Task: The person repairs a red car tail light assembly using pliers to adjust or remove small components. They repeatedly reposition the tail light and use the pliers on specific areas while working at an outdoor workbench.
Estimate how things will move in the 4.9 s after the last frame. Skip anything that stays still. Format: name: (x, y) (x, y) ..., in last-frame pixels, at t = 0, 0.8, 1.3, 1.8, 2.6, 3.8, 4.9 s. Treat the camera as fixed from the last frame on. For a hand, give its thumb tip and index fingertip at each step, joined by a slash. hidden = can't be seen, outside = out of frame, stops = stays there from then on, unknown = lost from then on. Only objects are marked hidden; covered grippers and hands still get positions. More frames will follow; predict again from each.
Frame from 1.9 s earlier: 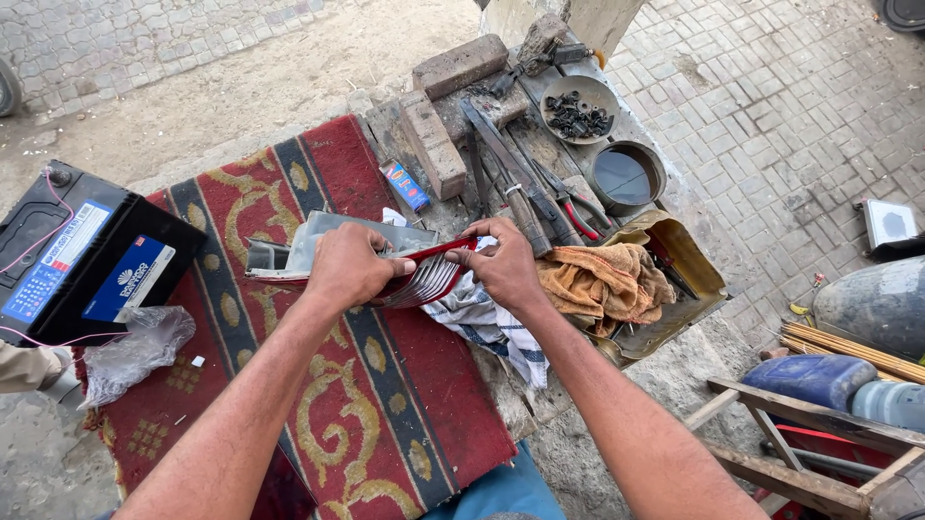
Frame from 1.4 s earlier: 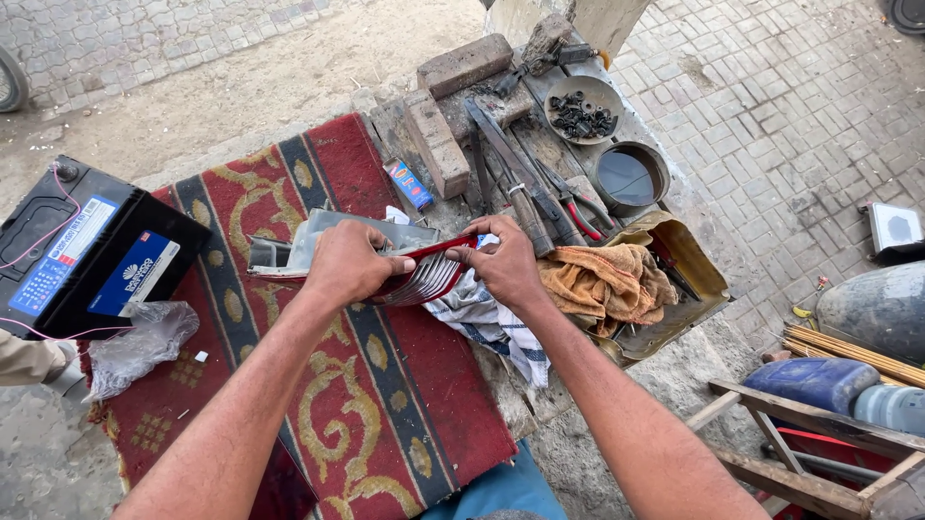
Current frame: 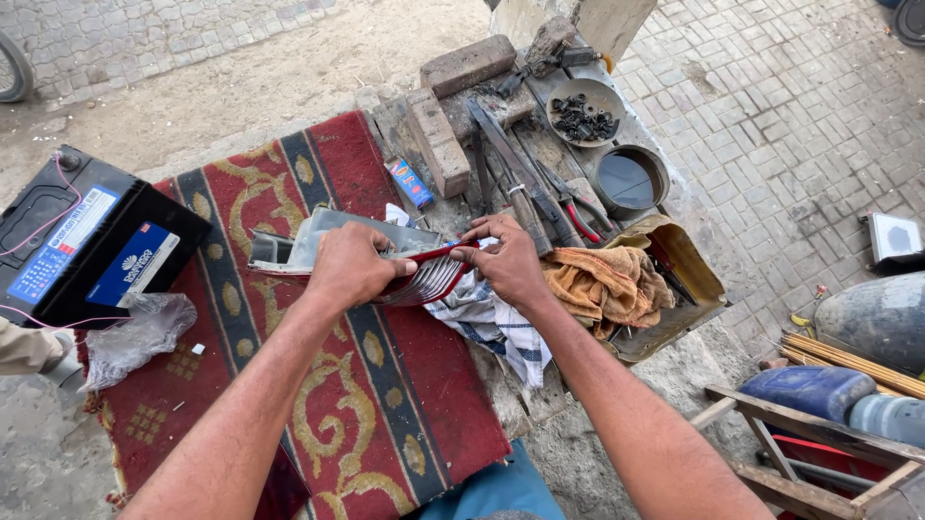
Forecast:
right hand: (452, 246)/(464, 234) (451, 250)/(462, 239) (448, 250)/(461, 241) (447, 250)/(458, 241) (446, 249)/(459, 239) (403, 283)/(415, 236) (420, 284)/(429, 240)

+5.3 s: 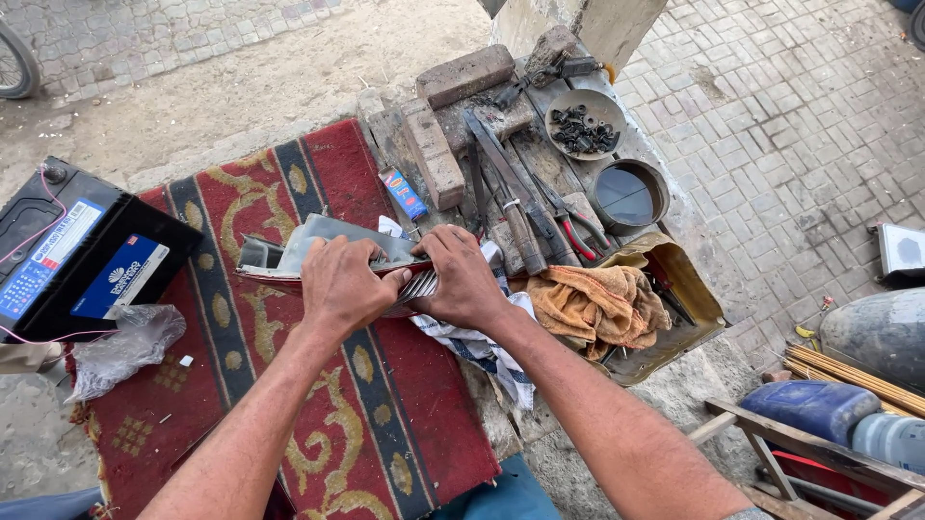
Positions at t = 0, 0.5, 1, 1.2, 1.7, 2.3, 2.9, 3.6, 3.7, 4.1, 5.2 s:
red and grey car tail light: (347, 264) (344, 265) (343, 267) (343, 267) (345, 267) (348, 258) (353, 245) stops
red-handled pliers: (562, 217) (562, 217) (562, 217) (562, 217) (564, 212) (566, 206) (562, 169) (522, 118) (517, 116) (508, 114) (518, 102)
left hand: (407, 269)/(381, 262) (411, 272)/(379, 265) (414, 272)/(374, 269) (414, 270)/(372, 268) (415, 272)/(371, 268) (418, 267)/(373, 264) (428, 239)/(384, 241) stops
right hand: (411, 298)/(415, 256) (409, 287)/(414, 260) (408, 295)/(410, 261) (407, 293)/(409, 261) (429, 295)/(437, 237) (563, 217)/(579, 208) (563, 185)/(562, 176) (541, 128)/(537, 128) (535, 123)/(535, 124) (526, 116)/(529, 117) (528, 114)/(526, 111)

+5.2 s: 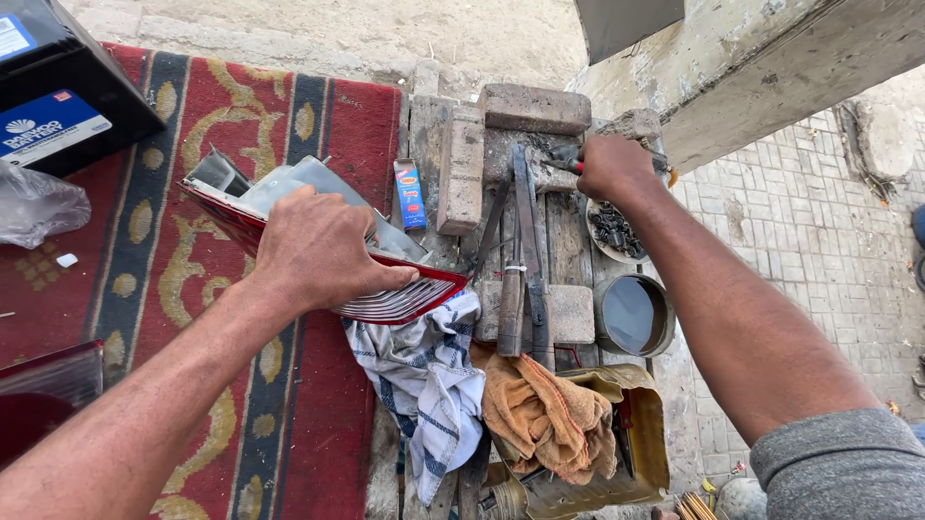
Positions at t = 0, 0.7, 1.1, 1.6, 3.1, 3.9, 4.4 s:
red and grey car tail light: (318, 238) (315, 242) (309, 246) (288, 257) (298, 255) stops
left hand: (415, 272)/(360, 245) (404, 276)/(354, 253) (394, 287)/(343, 268) (361, 302)/(319, 278) (377, 297)/(332, 274) stops
right hand: (581, 182)/(580, 176) (576, 199)/(593, 199) (582, 198)/(600, 198) (558, 175)/(596, 196) (576, 172)/(602, 203) (594, 187)/(605, 181) (592, 162)/(594, 166)

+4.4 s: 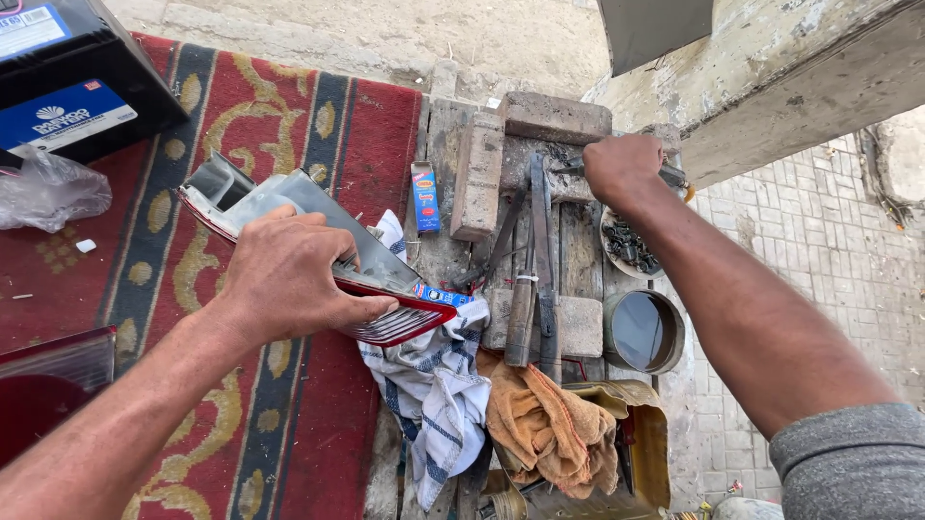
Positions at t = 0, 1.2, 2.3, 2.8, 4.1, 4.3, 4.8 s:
red-handled pliers: (585, 168) (597, 166) (591, 172) (567, 173) (593, 171) stops

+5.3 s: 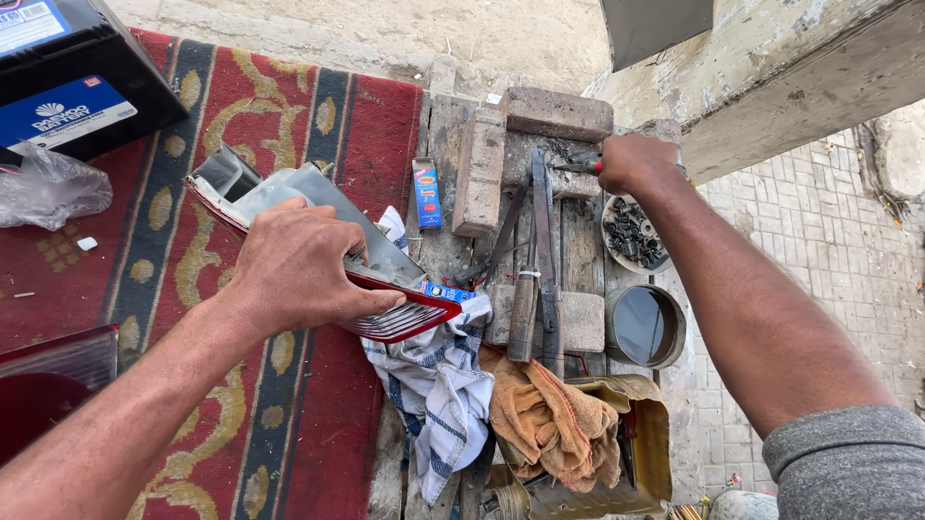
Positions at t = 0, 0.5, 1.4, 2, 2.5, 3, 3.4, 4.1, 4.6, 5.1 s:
red-handled pliers: (594, 168) (595, 167) (597, 164) (597, 179) (595, 179) (598, 192) (603, 197) stops
right hand: (605, 180)/(612, 173) (606, 179)/(613, 176) (601, 178)/(612, 174) (601, 198)/(613, 195) (596, 199)/(611, 197) (596, 210)/(610, 209) (599, 212)/(603, 220) (601, 212)/(606, 223) (597, 215)/(605, 222) (596, 218)/(604, 227)

